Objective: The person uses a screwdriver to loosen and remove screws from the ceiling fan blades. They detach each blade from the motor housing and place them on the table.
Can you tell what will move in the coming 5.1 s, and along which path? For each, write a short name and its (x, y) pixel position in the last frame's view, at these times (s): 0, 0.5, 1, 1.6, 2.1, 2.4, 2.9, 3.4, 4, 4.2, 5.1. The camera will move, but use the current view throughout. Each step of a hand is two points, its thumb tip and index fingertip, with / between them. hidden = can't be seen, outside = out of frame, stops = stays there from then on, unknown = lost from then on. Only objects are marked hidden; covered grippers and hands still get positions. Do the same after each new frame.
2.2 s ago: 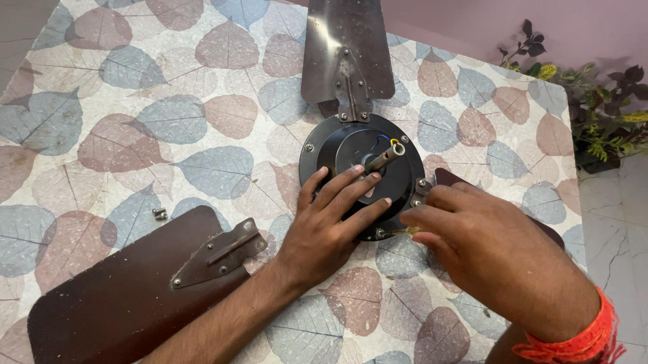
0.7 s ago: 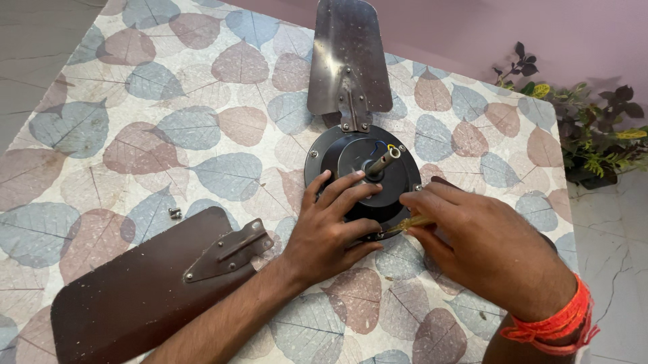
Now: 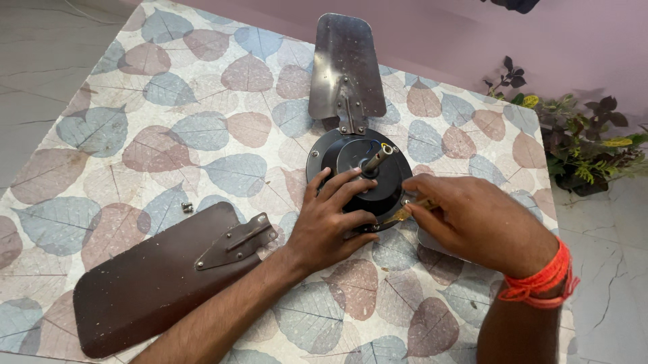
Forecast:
left hand: (375, 244)/(369, 227) (376, 243)/(370, 226) (377, 243)/(372, 225) (376, 244)/(369, 228) (376, 244)/(369, 229) (377, 244)/(370, 229) (378, 245)/(371, 228) (379, 246)/(377, 215) (385, 244)/(367, 180) stops
right hand: (406, 212)/(404, 188) (408, 221)/(400, 194) (421, 208)/(412, 182) (437, 220)/(435, 211) (430, 222)/(424, 212) (427, 225)/(423, 213) (438, 218)/(429, 207) (438, 222)/(428, 215) (424, 223)/(418, 212) (421, 217)/(422, 207) (426, 217)/(422, 204)

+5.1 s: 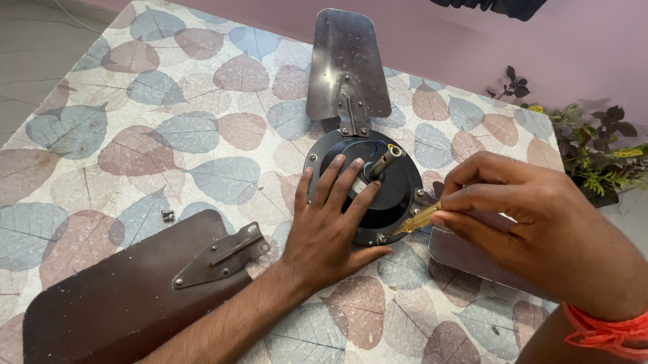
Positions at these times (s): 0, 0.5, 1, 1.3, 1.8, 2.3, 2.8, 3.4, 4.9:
yellow-handled screwdriver: (418, 219) (419, 222) (417, 219) (418, 225) (418, 231) (419, 230) (418, 227) (415, 222) (439, 208)
right hand: (446, 226)/(439, 212) (450, 230)/(444, 217) (457, 222)/(447, 212) (452, 235)/(442, 222) (444, 247)/(433, 233) (447, 246)/(446, 235) (452, 238)/(444, 227) (456, 226)/(444, 222) (440, 201)/(424, 193)

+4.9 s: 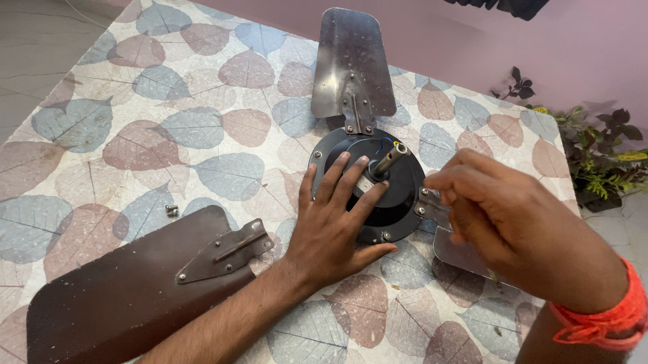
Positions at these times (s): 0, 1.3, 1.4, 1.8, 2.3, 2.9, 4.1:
small silver screw: (387, 236) (386, 234) (386, 234) (409, 209) (383, 230) (398, 233) hidden
left hand: (394, 253)/(383, 186) (389, 249)/(379, 184) (389, 249)/(379, 184) (396, 256)/(378, 180) (390, 237)/(378, 222) (393, 243)/(376, 233) (392, 306)/(390, 297)
right hand: (447, 202)/(431, 194) (394, 243)/(400, 241) (394, 245)/(405, 241) (406, 220)/(424, 216) (387, 237)/(400, 230) (403, 235)/(413, 231) (430, 226)/(440, 229)

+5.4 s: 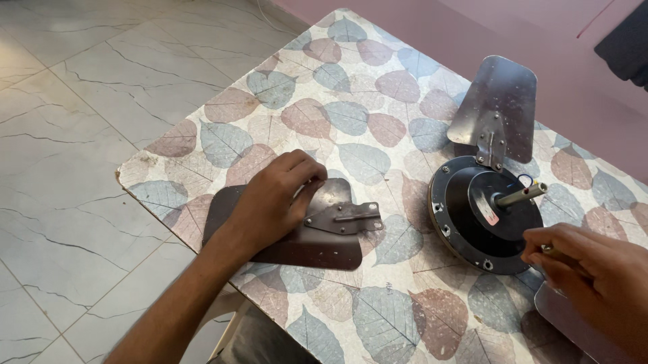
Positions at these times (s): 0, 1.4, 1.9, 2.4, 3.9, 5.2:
yellow-handled screwdriver: hidden (575, 253) (590, 273) (601, 253) (586, 238) (582, 239)
left hand: (320, 185)/(322, 178) (301, 172)/(303, 160) (394, 215)/(406, 197) (507, 260)/(521, 240) (501, 264)/(521, 241) (499, 259)/(520, 242)
right hand: (533, 256)/(528, 244) (556, 256)/(554, 237) (597, 253)/(593, 248) (602, 233)/(608, 224) (590, 231)/(586, 227) (590, 223)/(592, 223)

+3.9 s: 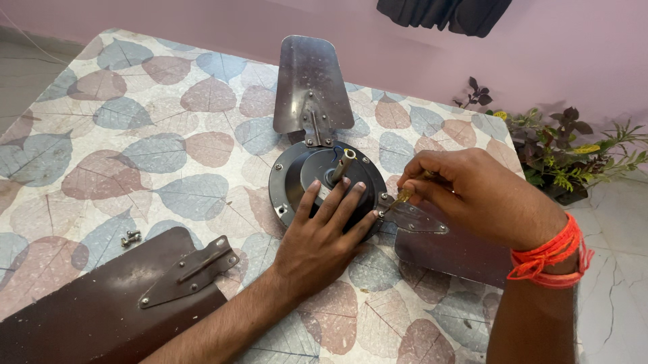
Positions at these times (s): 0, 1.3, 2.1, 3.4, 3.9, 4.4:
right hand: (402, 190)/(402, 184) (404, 180)/(409, 176) (404, 194)/(405, 180) (404, 183)/(417, 189) (402, 185)/(418, 193) (402, 203)/(401, 181)

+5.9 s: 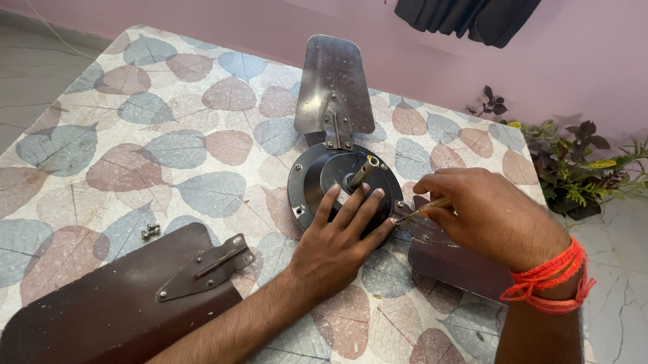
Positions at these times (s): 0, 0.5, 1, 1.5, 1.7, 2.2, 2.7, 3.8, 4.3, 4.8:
yellow-handled screwdriver: (427, 206) (429, 217) (561, 255) (403, 210) (403, 213) (403, 212) (395, 214) (375, 211) stops
left hand: (370, 240)/(388, 221) (379, 253)/(384, 222) (382, 251)/(361, 241) (363, 218)/(364, 209) (359, 211)/(363, 203) (357, 208)/(362, 203) (373, 239)/(377, 204) (368, 225)/(371, 212) stops
right hand: (420, 218)/(415, 190) (434, 210)/(436, 190) (563, 271)/(575, 240) (397, 221)/(431, 170) (396, 223)/(430, 182) (399, 223)/(433, 178) (380, 224)/(391, 206) (443, 183)/(487, 216) (431, 222)/(456, 232) (416, 189)/(428, 199)

